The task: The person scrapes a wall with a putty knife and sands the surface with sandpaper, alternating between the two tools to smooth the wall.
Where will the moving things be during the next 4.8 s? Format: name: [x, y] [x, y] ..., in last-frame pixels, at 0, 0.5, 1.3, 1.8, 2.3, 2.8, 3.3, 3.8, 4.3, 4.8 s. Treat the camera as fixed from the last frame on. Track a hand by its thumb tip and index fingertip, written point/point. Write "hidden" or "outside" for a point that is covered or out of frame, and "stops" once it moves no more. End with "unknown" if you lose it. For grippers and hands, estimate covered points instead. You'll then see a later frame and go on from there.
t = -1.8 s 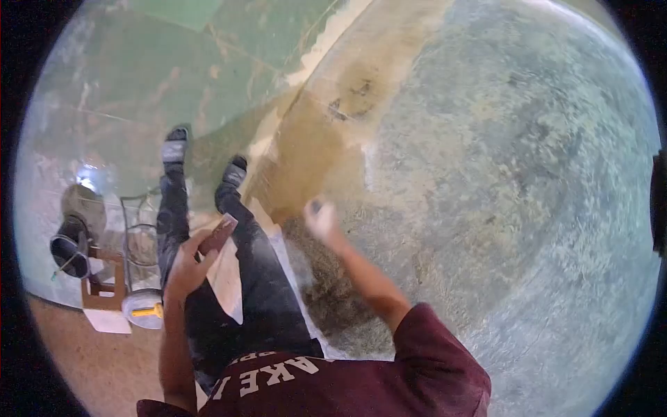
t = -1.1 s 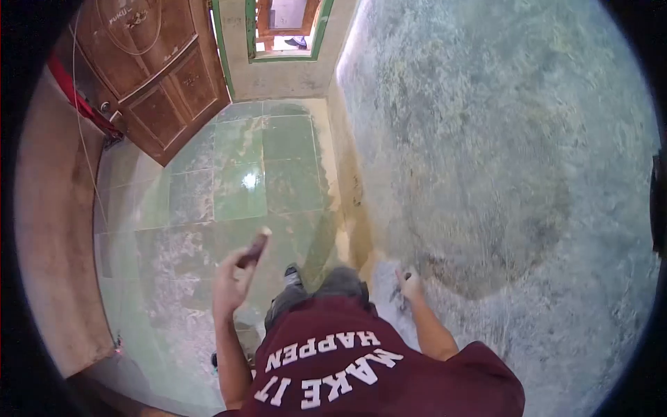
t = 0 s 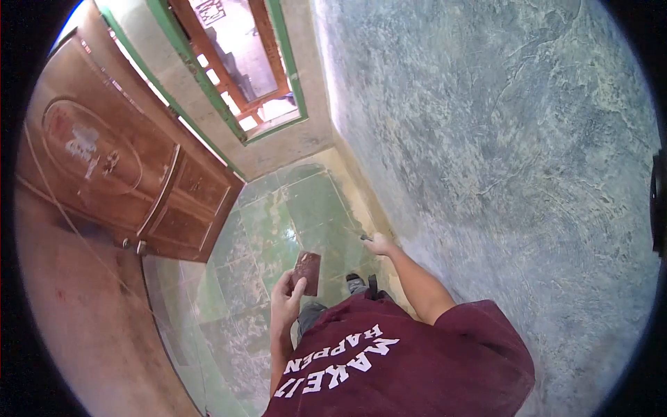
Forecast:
folded reddish-brown sandpaper: [307, 272] [250, 220] [269, 158] [277, 112] [289, 90] [305, 79] [317, 81] [320, 79] [318, 76] [304, 74]
putty knife with black-green handle: [366, 238] [356, 260] [343, 282] [354, 139] [360, 110] [357, 108] [361, 115] [359, 107] [357, 106] [336, 132]
left hand: [303, 280]/[302, 272] [244, 225]/[248, 221] [262, 156]/[267, 156] [275, 104]/[281, 104] [301, 82]/[301, 88] [316, 72]/[316, 77] [328, 75]/[327, 80] [332, 72]/[332, 77] [330, 68]/[330, 73] [315, 64]/[314, 71]
right hand: [360, 242]/[371, 243] [348, 261]/[357, 270] [341, 274]/[345, 279] [342, 144]/[355, 143] [352, 107]/[366, 114] [353, 103]/[364, 111] [358, 111]/[370, 121] [356, 105]/[368, 115] [352, 102]/[364, 111] [326, 131]/[333, 138]

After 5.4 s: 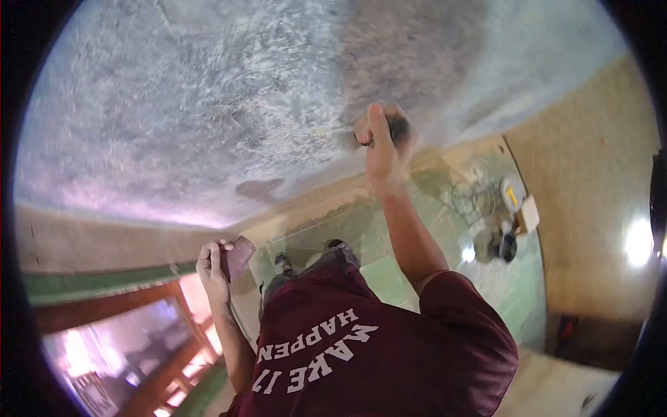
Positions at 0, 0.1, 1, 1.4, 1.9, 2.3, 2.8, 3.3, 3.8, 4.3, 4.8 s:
folded reddish-brown sandpaper: [238, 256] [257, 262] [346, 327] [373, 350] [403, 267] [416, 259] [416, 250] [413, 247] [409, 254] stops
putty knife with black-green handle: [388, 130] [366, 176] [359, 224] [355, 211] [308, 163] [304, 164] [319, 162] [317, 155] [312, 173] [299, 198] [305, 201]
left hand: [212, 245]/[223, 244] [232, 253]/[241, 252] [322, 337]/[327, 329] [356, 365]/[357, 357] [392, 287]/[390, 279] [407, 276]/[406, 268] [406, 261]/[405, 254] [402, 259]/[401, 253] [400, 269]/[398, 262] [400, 270]/[397, 263] [404, 273]/[400, 267]
right hand: [375, 104]/[373, 130] [339, 173]/[351, 174] [358, 239]/[357, 241] [357, 216]/[351, 210] [306, 175]/[303, 165] [298, 182]/[299, 173] [312, 174]/[312, 167] [302, 182]/[304, 175] [305, 189]/[307, 179] [297, 214]/[300, 206] [304, 218]/[304, 206]

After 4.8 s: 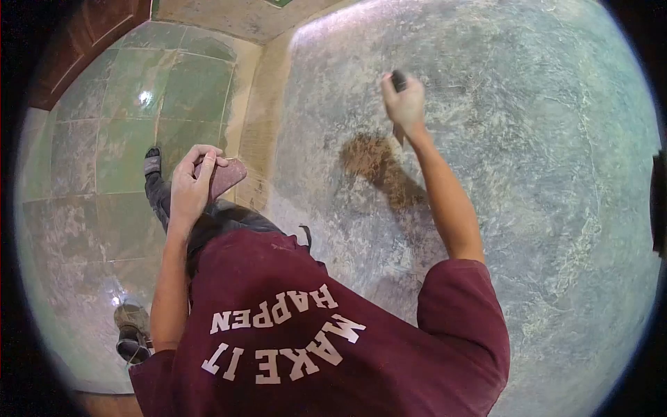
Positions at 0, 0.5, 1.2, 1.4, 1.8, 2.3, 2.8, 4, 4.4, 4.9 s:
putty knife with black-green handle: [398, 85] [393, 94] [409, 84] [413, 86] [403, 100] [410, 109] [420, 110] [418, 112] [388, 94] [399, 86]
right hand: [385, 73]/[388, 82] [387, 85]/[388, 93] [392, 78]/[393, 85] [402, 77]/[400, 84] [395, 90]/[395, 99] [403, 97]/[402, 102] [416, 99]/[412, 108] [410, 86]/[413, 90] [375, 80]/[382, 84] [395, 45]/[399, 56]

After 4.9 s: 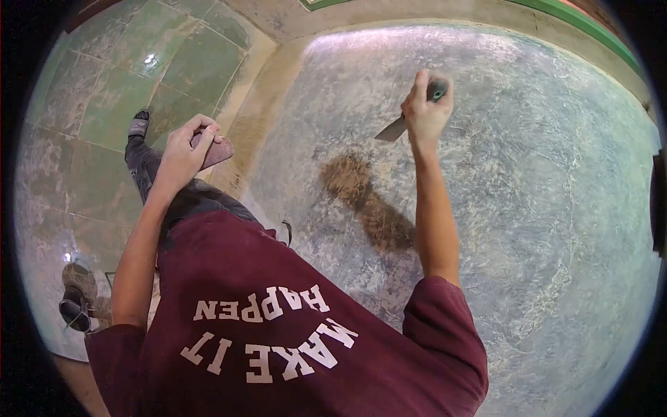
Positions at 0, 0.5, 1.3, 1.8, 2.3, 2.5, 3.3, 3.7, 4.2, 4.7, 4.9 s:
folded reddish-brown sandpaper: [216, 151] [215, 147] [225, 154] [234, 158] [361, 151] [368, 168] [368, 169] [378, 150] [375, 151] [371, 165] [372, 167]
putty knife with black-green handle: [413, 113] [401, 125] [416, 136] [380, 147] [315, 220] [301, 237] [318, 232] [326, 237] [327, 232] [319, 244] [320, 244]
left hand: [214, 127]/[213, 130] [211, 123]/[212, 126] [223, 132]/[223, 134] [234, 139]/[232, 136] [361, 159]/[362, 145] [365, 182]/[387, 167] [374, 183]/[388, 164] [381, 169]/[393, 149] [379, 168]/[395, 148] [376, 184]/[391, 162] [377, 186]/[395, 167]
right hand: [420, 74]/[420, 85] [396, 107]/[398, 114] [424, 109]/[425, 117] [371, 132]/[374, 136] [308, 208]/[311, 214] [295, 224]/[297, 229] [313, 217]/[316, 219] [320, 226]/[321, 228] [322, 218]/[320, 219] [322, 215]/[321, 212] [324, 218]/[322, 218]

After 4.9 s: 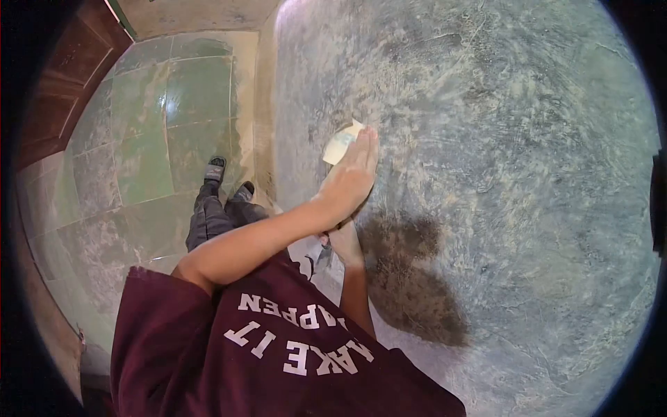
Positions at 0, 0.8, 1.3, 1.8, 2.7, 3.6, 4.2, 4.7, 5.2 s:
folded reddish-brown sandpaper: [343, 143] [342, 131] [343, 119] [344, 154] [349, 118] [347, 139] [352, 134] [351, 140] [358, 110]
putty knife with black-green handle: [323, 246] [328, 232] [329, 230] [326, 247] [328, 235] [325, 245] [327, 243] [324, 245] [327, 227]
left hand: [362, 164]/[376, 130] [358, 158]/[371, 123] [359, 147]/[371, 115] [357, 178]/[368, 143] [364, 138]/[377, 101] [361, 158]/[374, 125] [352, 166]/[379, 133] [354, 167]/[373, 133] [361, 142]/[376, 106]
right hand: [320, 216]/[321, 215] [320, 209]/[321, 206] [320, 208]/[322, 206] [320, 211]/[320, 207] [319, 209]/[321, 204] stops

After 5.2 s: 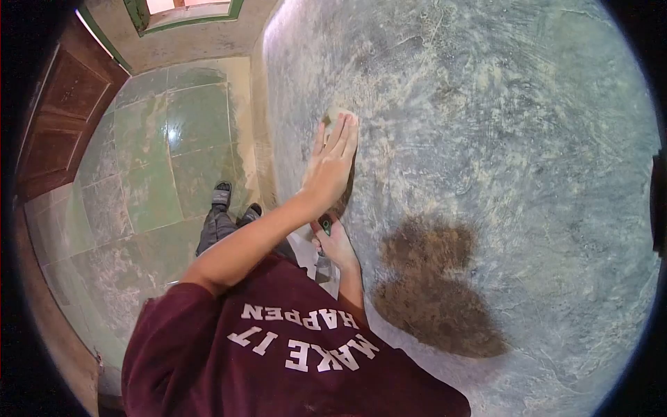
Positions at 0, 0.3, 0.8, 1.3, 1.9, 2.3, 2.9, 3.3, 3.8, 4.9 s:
folded reddish-brown sandpaper: [337, 127] [334, 130] [331, 131] [335, 160] [340, 150] [338, 103] [343, 189] [339, 154] [341, 162] [335, 86]
putty knife with black-green handle: [324, 242] [324, 243] [325, 242] [324, 262] [328, 260] [323, 241] [327, 262] [327, 252] [325, 269] [322, 237]
left hand: [344, 158]/[353, 121] [338, 162]/[348, 125] [336, 161]/[346, 123] [340, 194]/[353, 148] [341, 183]/[361, 142] [338, 140]/[356, 93] [342, 210]/[358, 171] [338, 187]/[353, 147] [340, 201]/[365, 163] [337, 127]/[351, 77]

